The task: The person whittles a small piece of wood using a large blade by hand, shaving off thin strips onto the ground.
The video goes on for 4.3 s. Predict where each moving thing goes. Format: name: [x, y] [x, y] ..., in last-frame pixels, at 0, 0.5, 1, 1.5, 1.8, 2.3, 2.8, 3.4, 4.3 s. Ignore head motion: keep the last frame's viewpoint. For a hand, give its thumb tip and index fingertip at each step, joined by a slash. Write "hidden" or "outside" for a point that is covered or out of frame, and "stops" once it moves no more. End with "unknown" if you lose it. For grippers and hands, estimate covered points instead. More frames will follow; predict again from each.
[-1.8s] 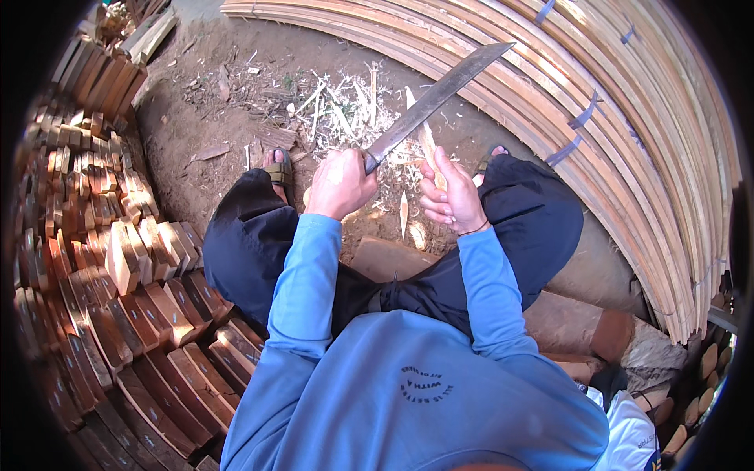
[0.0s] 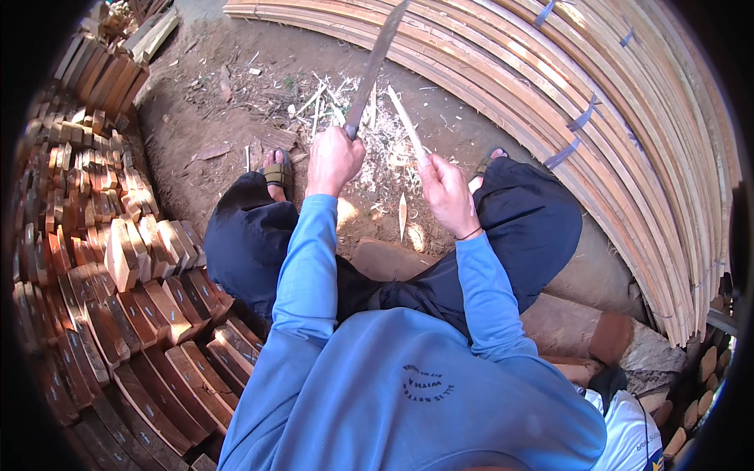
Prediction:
long-bladed machete: [370, 75] [419, 104] [421, 91] [385, 74] [389, 75] [418, 101] [417, 94] [348, 67] [371, 76]
pointed wooden stick: [410, 131] [423, 132] [421, 136] [425, 127] [413, 129] [424, 121] [419, 133] [425, 136] [434, 132]
left hand: [356, 141]/[344, 147] [370, 165]/[360, 167] [369, 154]/[361, 156] [365, 143]/[353, 151] [368, 146]/[358, 151] [378, 165]/[363, 174] [364, 158]/[357, 159] [346, 130]/[337, 140] [358, 136]/[348, 147]
right hand: [420, 160]/[428, 182] [417, 148]/[428, 160] [419, 159]/[429, 163] [423, 154]/[432, 160] [415, 160]/[425, 167] [427, 135]/[423, 153] [422, 151]/[419, 166] [429, 158]/[426, 175] [449, 146]/[439, 172]

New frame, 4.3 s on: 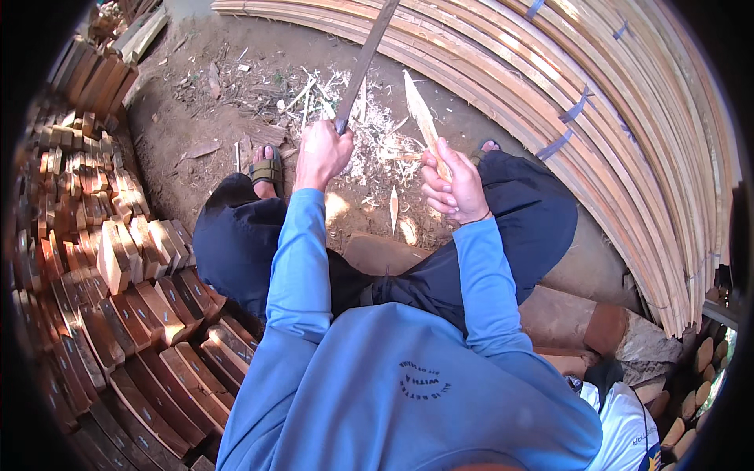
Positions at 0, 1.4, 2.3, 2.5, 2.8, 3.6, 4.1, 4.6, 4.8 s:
long-bladed machete: [362, 68] [418, 102] [402, 82] [344, 60] [400, 88] [411, 97] [361, 76] [433, 99] [432, 104]
pointed wooden stick: [425, 124] [421, 125] [412, 132] [404, 128] [411, 121] [419, 116] [441, 119] [437, 109] [444, 104]
left hand: [348, 129]/[338, 140] [360, 156]/[348, 161] [356, 146]/[345, 147] [337, 130]/[326, 141] [358, 154]/[347, 159] [366, 158]/[357, 162] [357, 139]/[348, 148] [419, 170]/[396, 150] [414, 198]/[397, 162]
right hand: [441, 138]/[430, 164] [425, 139]/[421, 162] [406, 151]/[412, 161] [408, 156]/[413, 163] [411, 142]/[415, 158] [422, 130]/[420, 151] [428, 137]/[425, 156] [409, 135]/[424, 141] [416, 138]/[422, 138]

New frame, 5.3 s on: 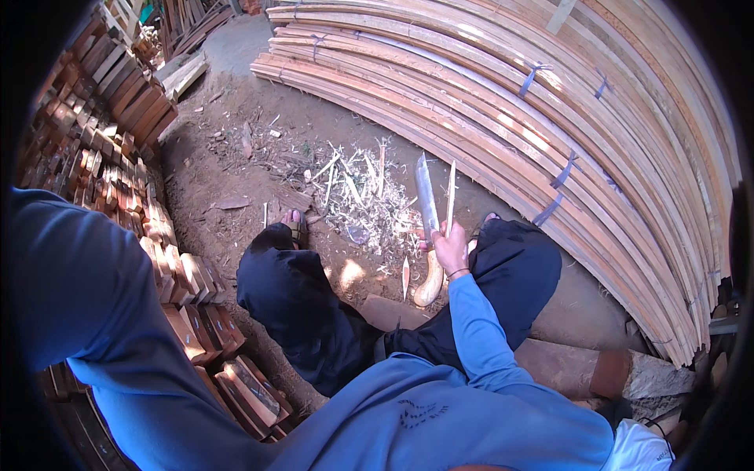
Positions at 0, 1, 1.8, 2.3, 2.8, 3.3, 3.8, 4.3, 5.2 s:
long-bladed machete: [429, 217] [423, 213] [412, 194] [342, 162] [432, 190] [419, 196] [397, 178] [417, 184] [412, 183]
pointed wooden stick: [450, 206] [448, 207] [438, 200] [443, 204] [431, 207] [417, 204] [405, 218] [417, 210] [420, 205]
left hand: outside [262, 44]/[306, 31] [411, 254]/[398, 247] [360, 210]/[351, 227] [392, 246]/[379, 243] [376, 245]/[363, 243] [369, 231]/[358, 231] [372, 232]/[364, 233] [377, 237]/[369, 239]
right hand: [434, 234]/[438, 230] [430, 232]/[433, 230] [425, 218]/[420, 222] [455, 205]/[436, 229] [439, 206]/[431, 226] [421, 215]/[422, 237] [408, 224]/[410, 240] [420, 218]/[420, 234] [421, 218]/[416, 227]

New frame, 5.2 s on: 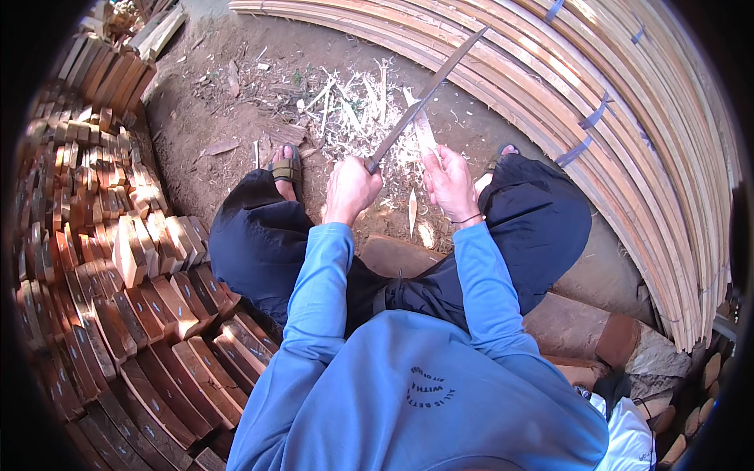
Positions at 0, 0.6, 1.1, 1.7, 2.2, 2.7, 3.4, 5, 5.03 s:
long-bladed machete: [416, 108] [425, 109] [341, 83] [385, 100] [421, 104] [411, 107] [415, 109] stops
pointed wooden stick: [425, 135] [429, 147] [446, 153] [450, 155] [429, 156] stops
left hand: [375, 173]/[366, 174] [377, 165]/[367, 162] [347, 142]/[339, 154] [375, 160]/[363, 168] [384, 167]/[376, 170] [372, 167]/[360, 166] [380, 169]/[369, 172] [377, 179]/[363, 176] [377, 178]/[363, 175]
right hand: [426, 151]/[421, 161] [429, 158]/[427, 169] [452, 156]/[442, 171] [454, 153]/[444, 172] [436, 156]/[430, 175] [425, 160]/[424, 177] [432, 157]/[426, 176] [420, 171]/[418, 182] [420, 170]/[418, 180]

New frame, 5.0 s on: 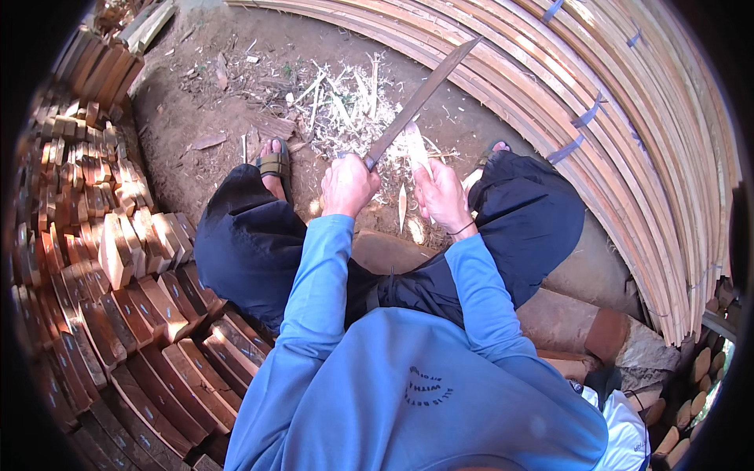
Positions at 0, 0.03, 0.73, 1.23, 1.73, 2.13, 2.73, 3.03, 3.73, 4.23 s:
long-bladed machete: [413, 106] [413, 107] [329, 87] [417, 110] [369, 79] [429, 103] [361, 81] [429, 114] [427, 103] [366, 105]
pointed wooden stick: [418, 153] [418, 153] [420, 168] [424, 155] [429, 154] [432, 152] [433, 158] [432, 159] [433, 151] [425, 152]
left hand: [370, 174]/[355, 171] [370, 173]/[355, 169] [340, 138]/[328, 148] [373, 172]/[360, 173] [355, 149]/[346, 159] [380, 164]/[369, 165] [355, 142]/[346, 155] [371, 169]/[362, 171] [378, 167]/[363, 172] [353, 161]/[341, 166]
right hand: [414, 165]/[412, 177] [415, 165]/[412, 175] [420, 188]/[418, 198] [421, 167]/[418, 176] [424, 168]/[422, 173] [426, 164]/[422, 171] [443, 161]/[430, 178] [441, 157]/[429, 177] [443, 150]/[436, 173] [440, 155]/[422, 186]

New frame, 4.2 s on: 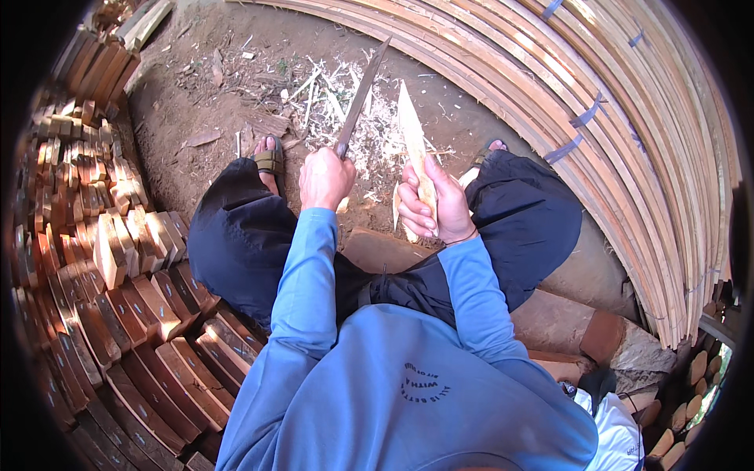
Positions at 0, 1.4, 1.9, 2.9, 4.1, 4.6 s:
long-bladed machete: [359, 101] [418, 121] [403, 103] [433, 120] [425, 105] [400, 86]
left hand: [346, 159]/[333, 164] [362, 178]/[348, 172] [356, 153]/[342, 152] [367, 173]/[359, 170] [376, 167]/[368, 166] [365, 141]/[357, 145]
right hand: [433, 154]/[414, 186] [425, 153]/[412, 179] [409, 160]/[401, 188] [416, 151]/[426, 162] [414, 158]/[421, 163] [409, 180]/[415, 182]

